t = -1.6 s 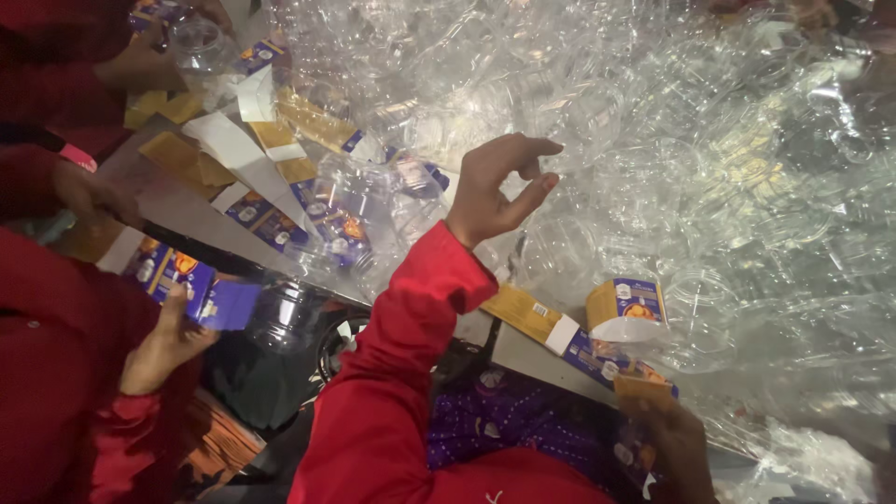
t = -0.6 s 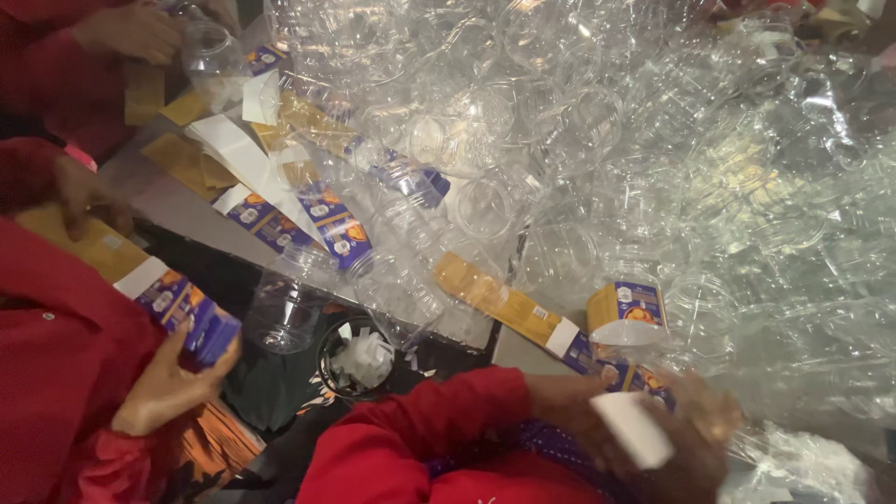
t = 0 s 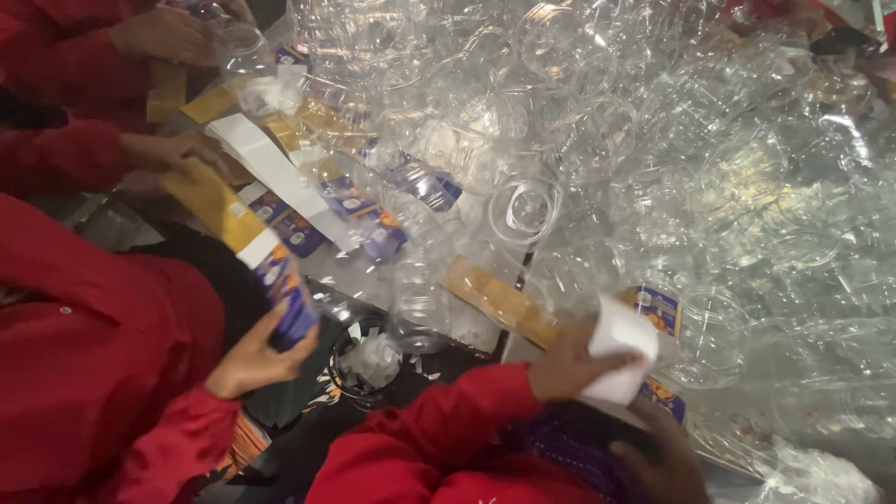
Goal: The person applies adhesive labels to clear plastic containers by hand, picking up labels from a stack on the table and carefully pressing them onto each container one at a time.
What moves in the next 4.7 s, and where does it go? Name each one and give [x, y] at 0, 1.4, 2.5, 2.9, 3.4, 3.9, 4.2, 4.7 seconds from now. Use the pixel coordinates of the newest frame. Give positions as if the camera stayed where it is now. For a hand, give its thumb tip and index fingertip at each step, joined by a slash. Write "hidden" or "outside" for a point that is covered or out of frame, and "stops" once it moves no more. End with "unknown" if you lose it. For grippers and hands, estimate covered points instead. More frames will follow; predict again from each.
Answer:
single purple and gold adhesive label: [620, 350] [603, 456] [593, 471] [595, 462] [598, 408] [612, 466] [599, 464] [590, 460]
left hand: [630, 362]/[633, 340] [653, 443]/[647, 431] [636, 435]/[656, 418] [626, 432]/[650, 420] [599, 364]/[588, 356] [607, 449]/[613, 433] [615, 446]/[628, 425] [609, 442]/[628, 423]
right hand: [616, 447]/[634, 397] [675, 433]/[674, 416] [657, 436]/[663, 421] [673, 438]/[668, 433] [579, 484]/[569, 470] [650, 449]/[634, 443] [645, 441]/[651, 426] [648, 453]/[649, 436]

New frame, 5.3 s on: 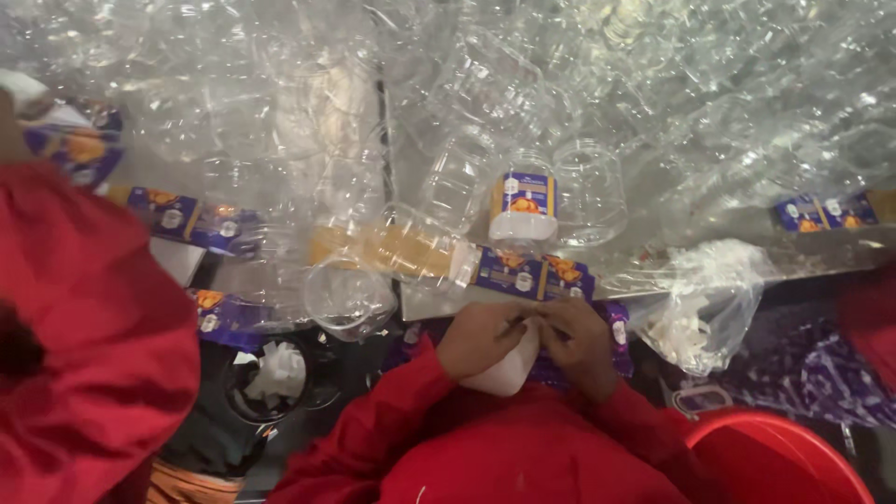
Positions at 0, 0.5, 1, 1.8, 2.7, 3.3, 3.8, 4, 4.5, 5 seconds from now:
single purple and gold adhesive label: [507, 367] [502, 338] [505, 320] [476, 346] [444, 345] [437, 340] [433, 324] [422, 317] [443, 330] [451, 336]
banded stack of purple and gold labels: [70, 140] [70, 140] [70, 140] [70, 140] [345, 188] [350, 178] [406, 175] [529, 203] [817, 309] [822, 282]
left hand: [520, 325]/[530, 304] [508, 317]/[516, 291] [488, 316]/[502, 287] [482, 332]/[500, 315] [438, 340]/[451, 323] [430, 332]/[444, 316] [429, 311]/[439, 292] [419, 305]/[431, 287] [438, 318]/[450, 306] [442, 330]/[450, 323]
right hand: [547, 322]/[544, 310] [632, 300]/[630, 298] [703, 305]/[709, 294] [489, 269]/[483, 228] [435, 173]/[446, 138] [415, 150]/[423, 135] [541, 157]/[563, 125] [676, 191]/[688, 168] [859, 287]/[876, 251] [831, 269]/[833, 226]

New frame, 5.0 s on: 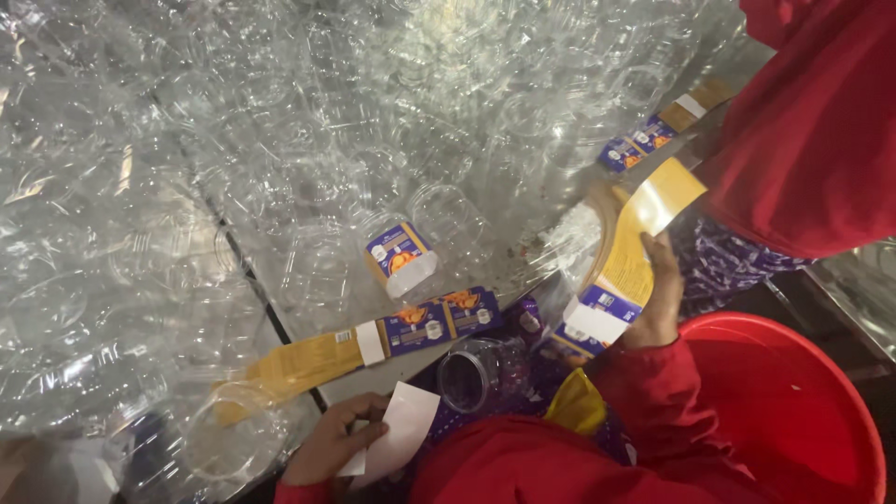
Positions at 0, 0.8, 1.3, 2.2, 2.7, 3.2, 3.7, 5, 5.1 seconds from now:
single purple and gold adhesive label: [395, 431] [398, 431] [429, 413] [568, 372] [636, 352] [545, 401] [543, 403] [468, 395] [454, 375]
clear plastic jar: [483, 375] [483, 375] [483, 375] [493, 383] [446, 378] [418, 425] [400, 443] [439, 414] [430, 406]
banded stack of purple and gold labels: [619, 273] [617, 155] [623, 176] stops
left hand: [383, 431]/[389, 419] [384, 430]/[389, 413] [416, 411]/[420, 385] [490, 391]/[481, 350] [434, 372]/[424, 362] [390, 401]/[391, 362] [378, 395]/[360, 373] [418, 396]/[405, 369] [396, 377]/[390, 364]
right hand: [647, 233]/[635, 193] [650, 146]/[646, 143] [477, 276]/[468, 268] [437, 329]/[433, 325] [583, 259]/[583, 255] [537, 372]/[535, 370] [536, 378]/[536, 380] [472, 402]/[431, 331] [476, 410]/[432, 345]

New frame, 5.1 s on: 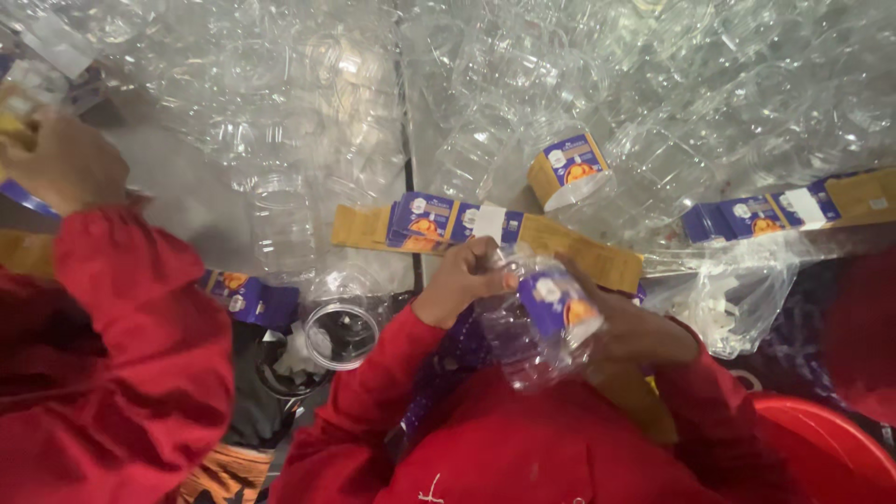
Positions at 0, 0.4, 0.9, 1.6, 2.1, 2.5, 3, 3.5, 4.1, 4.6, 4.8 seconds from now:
single purple and gold adhesive label: [563, 308] [522, 219] [584, 303] hidden hidden hidden hidden hidden hidden hidden hidden
clear plastic jar: [536, 322] [509, 197] [585, 287] [736, 415] [822, 488] hidden hidden hidden hidden hidden hidden
banded stack of purple and gold labels: [511, 228] [511, 228] [511, 228] [511, 228] [511, 228] [511, 228] [511, 228] [563, 218] [541, 243] [582, 237] [587, 230]
banded stack of purple and gold labels: [35, 161] [35, 161] [35, 161] [35, 161] [617, 241] [597, 243] [645, 212] [628, 213] [573, 248] [572, 207] [571, 188]
left hand: [510, 281]/[505, 267] [489, 244]/[469, 232] [579, 164]/[677, 139] [606, 144]/[635, 156] [585, 283]/[596, 276] [541, 304]/[542, 286] [529, 326]/[546, 288] [511, 261]/[519, 253] [490, 270]/[507, 263] [505, 276]/[516, 255] [509, 273]/[519, 254]
right hand: [566, 350]/[552, 271] [568, 300]/[566, 273] [613, 264]/[630, 257] [797, 415]/[855, 376] [659, 293]/[701, 258] [610, 274]/[630, 216] [662, 247]/[659, 201] [637, 258]/[662, 212] [579, 296]/[585, 247] [585, 222]/[597, 176] [598, 202]/[612, 151]

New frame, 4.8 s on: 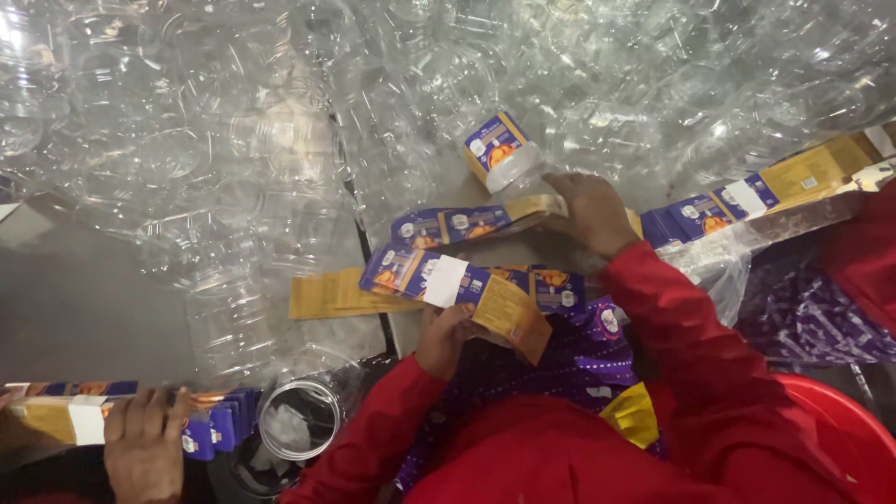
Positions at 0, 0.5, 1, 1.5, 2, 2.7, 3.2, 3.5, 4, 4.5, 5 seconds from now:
banded stack of purple and gold labels: [465, 287] [478, 282] [501, 206] [502, 180] [504, 187] [505, 192] [506, 192] [505, 191] [500, 193] [502, 189] [511, 189]
left hand: [467, 307]/[475, 286] [480, 294]/[488, 270] [463, 206]/[469, 202] [460, 180]/[436, 183] [416, 199]/[413, 208] [512, 254]/[502, 215] [512, 256]/[501, 220] [509, 253]/[500, 224] [463, 220]/[460, 208] [501, 247]/[500, 231] [501, 245]/[500, 231]
right hand: [541, 221]/[543, 172] [538, 328]/[543, 252] [564, 230]/[545, 182] [565, 202]/[547, 162] [558, 194]/[543, 170] [528, 197]/[528, 187] [534, 197]/[521, 174] [513, 200]/[519, 174] [521, 265]/[521, 225] [487, 196]/[496, 153] [493, 193]/[497, 171]

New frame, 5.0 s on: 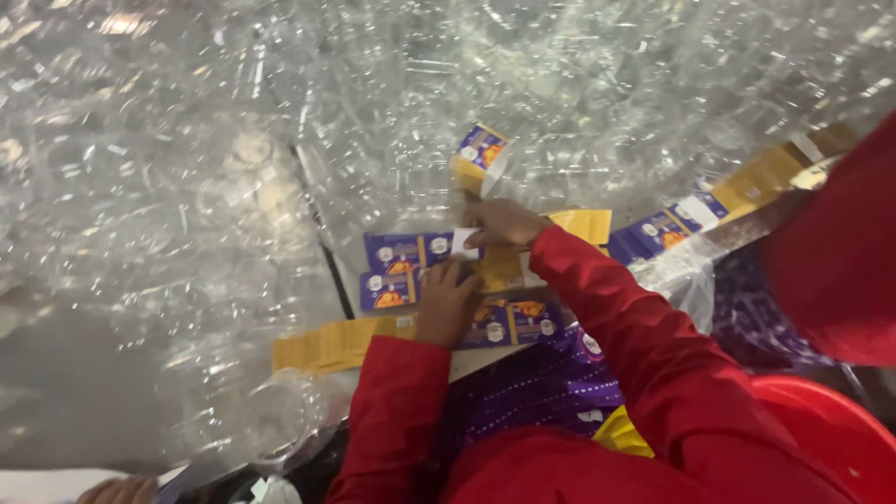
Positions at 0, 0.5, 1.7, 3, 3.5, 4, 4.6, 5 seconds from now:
banded stack of purple and gold labels: [483, 241] [474, 231] [439, 277] stops
left hand: [480, 294]/[478, 281] [475, 289]/[467, 277] [450, 289]/[431, 268] [413, 343]/[410, 339] stops
right hand: [467, 247]/[468, 226] [463, 225]/[460, 212] [513, 257]/[503, 228] [511, 302]/[522, 250] [547, 239]/[565, 207] [532, 246]/[547, 215] [475, 295]/[485, 241] [466, 307]/[480, 247]

